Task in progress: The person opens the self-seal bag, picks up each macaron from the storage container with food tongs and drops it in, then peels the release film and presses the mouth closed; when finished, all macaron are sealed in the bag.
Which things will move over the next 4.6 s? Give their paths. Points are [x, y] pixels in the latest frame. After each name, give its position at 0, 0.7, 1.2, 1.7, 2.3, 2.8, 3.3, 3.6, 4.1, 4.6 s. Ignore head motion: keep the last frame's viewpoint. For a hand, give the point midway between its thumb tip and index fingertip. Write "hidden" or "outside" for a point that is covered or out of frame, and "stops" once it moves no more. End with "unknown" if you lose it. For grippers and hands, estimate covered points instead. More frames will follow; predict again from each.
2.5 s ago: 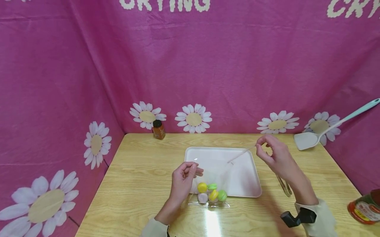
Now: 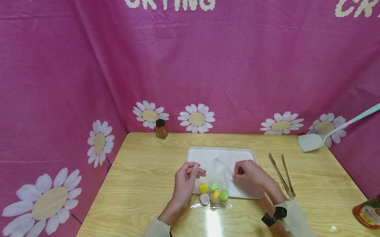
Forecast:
right hand: [236, 173] [225, 166] [229, 166] [232, 166] [233, 169] [233, 167] [226, 165] [215, 165] [205, 168] [206, 168]

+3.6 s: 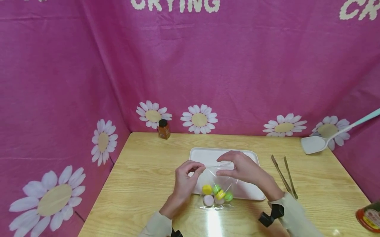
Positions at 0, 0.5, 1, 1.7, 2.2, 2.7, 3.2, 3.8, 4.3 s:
left hand: [206, 165] [208, 165] [208, 166] [206, 166] [205, 166] [205, 165] [204, 165] [202, 164] [197, 165]
right hand: [218, 165] [207, 169] [208, 169] [211, 169] [216, 171] [216, 171] [216, 171] [224, 172] [227, 169]

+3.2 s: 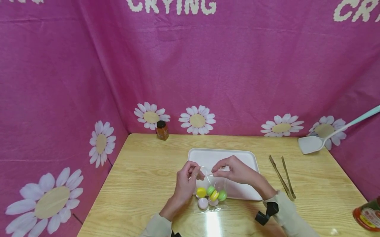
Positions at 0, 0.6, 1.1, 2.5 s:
clear self-seal bag of macarons: [211, 190] [210, 188] [209, 190] [149, 180]
left hand: [202, 166] [200, 165] [195, 165] [141, 157]
right hand: [214, 172] [222, 172] [225, 169] [172, 163]

